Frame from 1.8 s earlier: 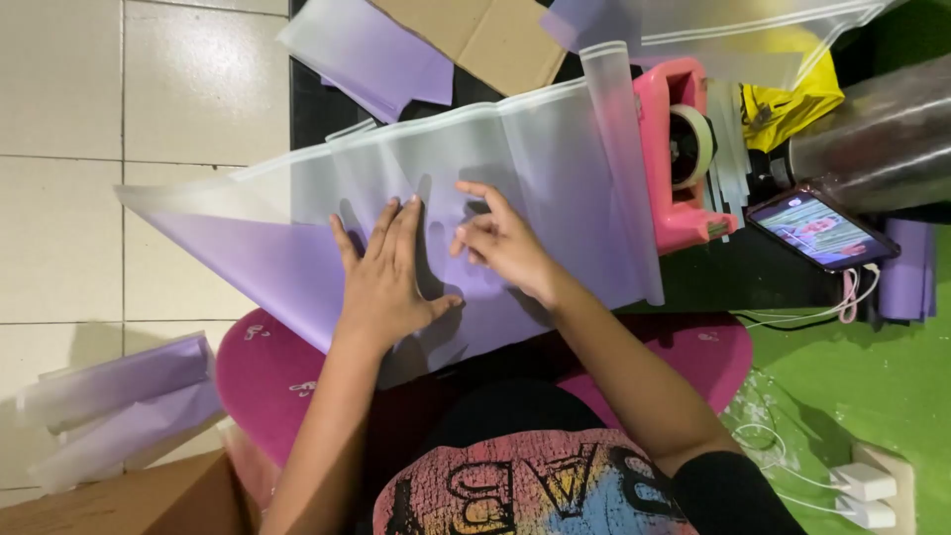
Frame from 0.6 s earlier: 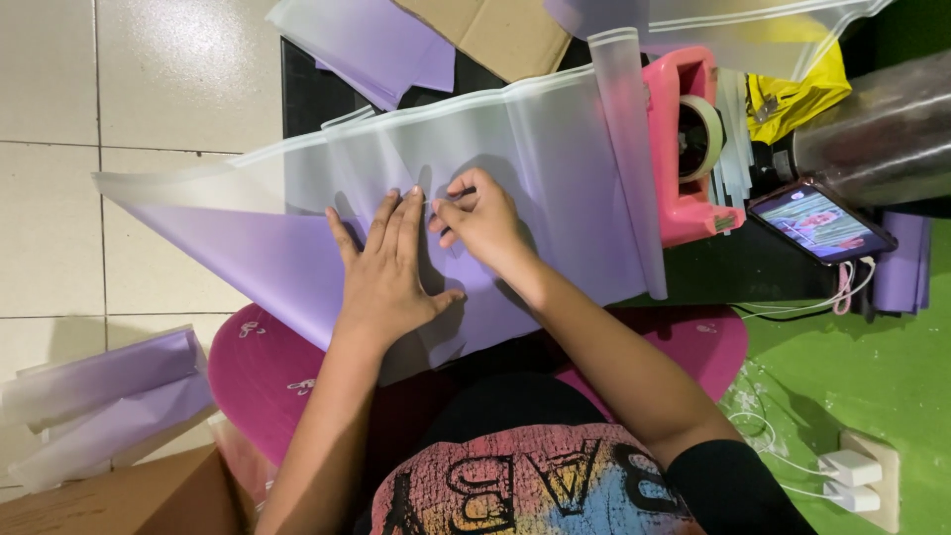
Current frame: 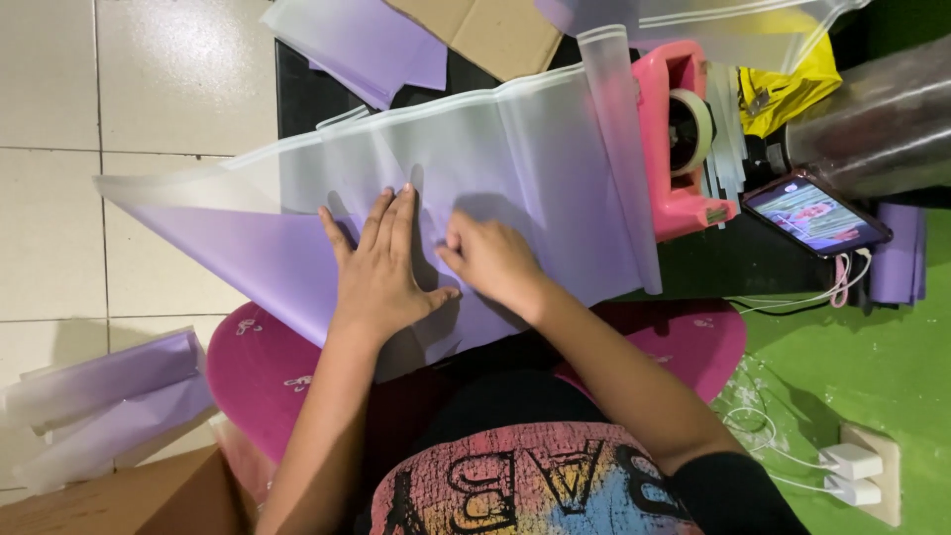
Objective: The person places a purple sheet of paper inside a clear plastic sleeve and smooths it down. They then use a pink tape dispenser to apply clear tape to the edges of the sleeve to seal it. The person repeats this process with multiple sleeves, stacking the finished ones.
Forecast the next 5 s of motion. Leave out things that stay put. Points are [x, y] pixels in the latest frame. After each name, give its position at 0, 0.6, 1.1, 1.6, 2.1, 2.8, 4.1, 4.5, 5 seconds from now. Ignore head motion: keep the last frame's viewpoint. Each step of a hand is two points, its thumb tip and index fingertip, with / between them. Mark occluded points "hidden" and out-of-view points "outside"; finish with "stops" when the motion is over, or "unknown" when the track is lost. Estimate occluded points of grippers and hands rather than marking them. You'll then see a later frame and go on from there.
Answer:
purple and white gradient wrapping sheet: [490, 201] [484, 215] [488, 221] [493, 216] [495, 212] [488, 212] [477, 211] [475, 209] [483, 200]
left hand: [450, 299]/[407, 188] [414, 281]/[316, 233] [351, 279]/[319, 245] [478, 289]/[472, 258] [480, 288]/[485, 257] [479, 286]/[486, 253] [483, 295]/[474, 232] [484, 293]/[474, 231] [492, 284]/[480, 221]
right hand: [443, 255]/[457, 248] [497, 308]/[498, 262] [492, 315]/[488, 267] [522, 294]/[502, 266] [507, 298]/[501, 265] [572, 316]/[584, 317] [493, 292]/[484, 221] [494, 295]/[483, 221] [499, 294]/[489, 210]

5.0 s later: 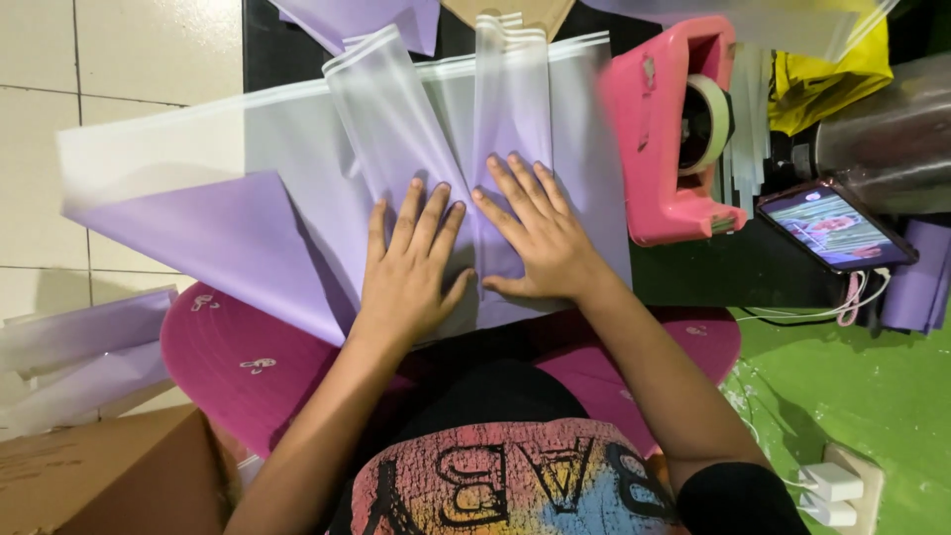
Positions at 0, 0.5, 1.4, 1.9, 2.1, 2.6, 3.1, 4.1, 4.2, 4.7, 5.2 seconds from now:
left hand: [471, 273]/[461, 206] [487, 274]/[467, 191] [488, 257]/[469, 187] [472, 296]/[460, 213] [471, 297]/[461, 213] [469, 296]/[462, 213] [488, 282]/[468, 192] [485, 289]/[470, 193] [487, 286]/[470, 192] [479, 299]/[466, 198] [481, 298]/[466, 198]
right hand: [477, 285]/[472, 194] [478, 285]/[470, 195] [480, 287]/[472, 195] [479, 287]/[471, 198] [482, 296]/[470, 200] [479, 305]/[470, 202] [482, 301]/[472, 201] [479, 273]/[491, 196] [479, 273]/[481, 204] [477, 280]/[482, 202] [472, 282]/[477, 202]

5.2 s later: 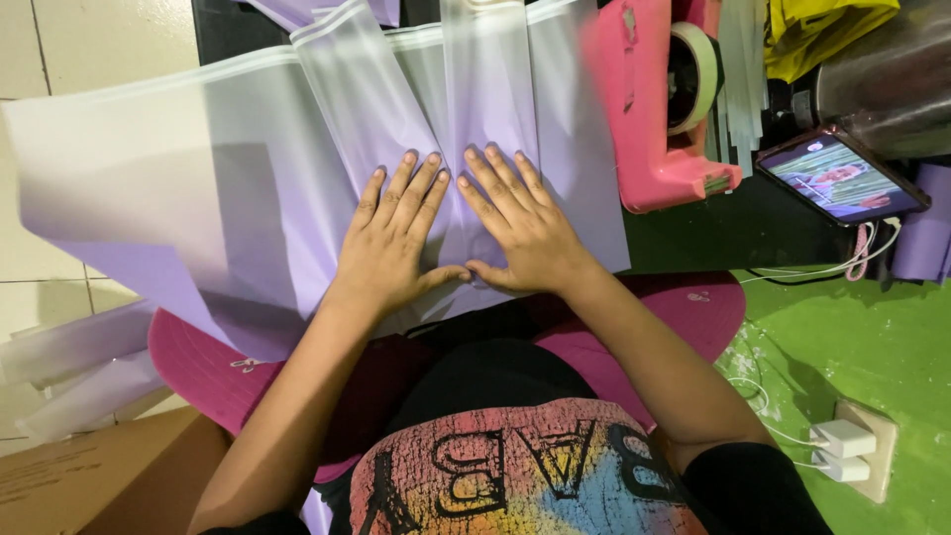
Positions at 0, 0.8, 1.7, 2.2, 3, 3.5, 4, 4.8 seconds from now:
left hand: [470, 279]/[445, 176] [465, 259]/[458, 192] [458, 259]/[464, 196] [467, 268]/[463, 196] [468, 264]/[462, 191] [470, 262]/[462, 189] [467, 263]/[461, 190] [445, 240]/[461, 189]
right hand: [458, 263]/[456, 179] [468, 281]/[460, 179] [467, 279]/[464, 178] [470, 292]/[475, 178] [712, 147]/[711, 152] [733, 222]/[738, 222] [504, 240]/[492, 210] [463, 243]/[485, 239]

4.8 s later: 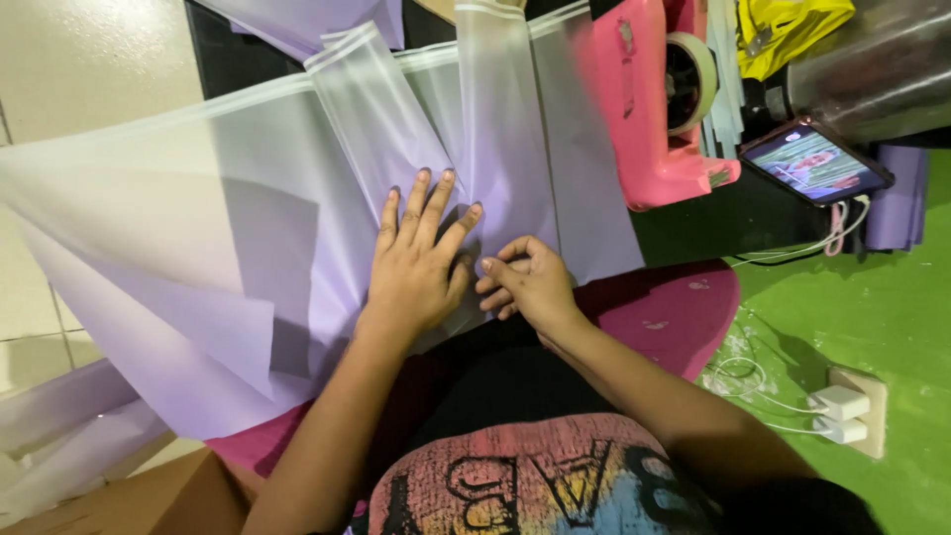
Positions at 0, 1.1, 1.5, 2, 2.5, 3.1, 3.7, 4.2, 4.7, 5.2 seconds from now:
purple and white gradient wrapping sheet: [459, 175] [461, 180] [459, 189] [464, 180] [462, 177] [463, 179] [462, 179] [464, 184] [493, 198] [485, 182]
left hand: [466, 259]/[478, 209] [481, 284]/[474, 212] [483, 284]/[475, 212] [483, 280]/[476, 212] [482, 280]/[477, 209] [481, 280]/[475, 212] [483, 283]/[474, 212] [482, 283]/[478, 210] [503, 282]/[483, 218] [505, 276]/[510, 269]
right hand: [482, 261]/[500, 255] [651, 219]/[652, 219] [714, 157]/[708, 158] [719, 225]/[732, 222] [505, 285]/[485, 243] [488, 298]/[491, 274] [497, 298]/[508, 287] [558, 248]/[571, 235] [527, 263]/[541, 243] [530, 235]/[545, 204]

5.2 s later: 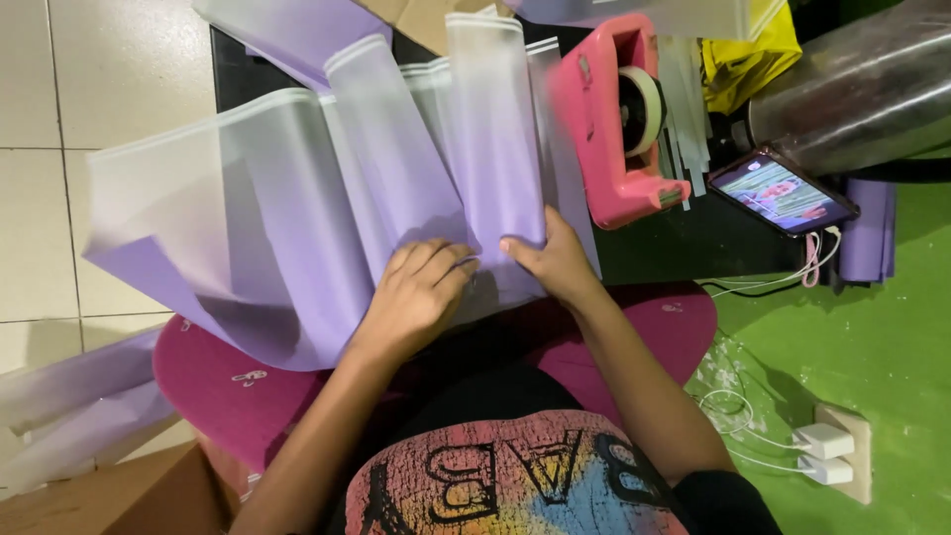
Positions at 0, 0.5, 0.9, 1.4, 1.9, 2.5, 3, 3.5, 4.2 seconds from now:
purple and white gradient wrapping sheet: [458, 190] [460, 181] [462, 182] [457, 181] [458, 181] [459, 182] [460, 183] [462, 233] [457, 219]
left hand: [470, 276]/[475, 270] [468, 277]/[464, 282] [469, 277]/[466, 281] [455, 278]/[474, 268] [456, 283]/[467, 280] [468, 285]/[465, 278] [471, 287]/[471, 279] [489, 332]/[488, 323] [483, 303]/[464, 234]
right hand: [500, 243]/[518, 217] [685, 181]/[691, 177] [680, 185]/[680, 189] [646, 260]/[651, 261] [483, 276]/[475, 255] [482, 283]/[477, 258] [510, 288]/[518, 258] [487, 272]/[478, 250] [487, 263]/[474, 232]

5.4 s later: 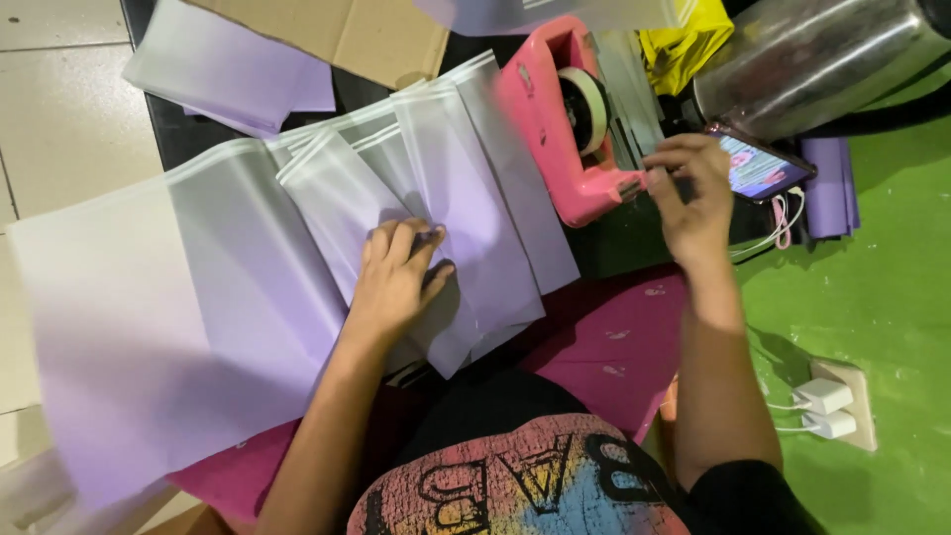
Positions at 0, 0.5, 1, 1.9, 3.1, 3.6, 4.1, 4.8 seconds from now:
purple and white gradient wrapping sheet: [425, 226] [424, 226] [422, 222] [424, 220] [420, 218] [423, 225] [427, 239] [51, 496]
left hand: [448, 271]/[440, 236] [447, 269]/[439, 233] [447, 266]/[438, 233] [420, 256]/[433, 230] [425, 228]/[424, 216] [440, 275]/[435, 224] [413, 333]/[370, 279] [106, 497]/[107, 495]
right hand: [649, 168]/[648, 161] [621, 173]/[622, 170] [641, 207]/[648, 205] [452, 233]/[454, 208] [451, 251]/[465, 246] [500, 242]/[520, 217] [502, 261]/[515, 207] [504, 196]/[493, 183]

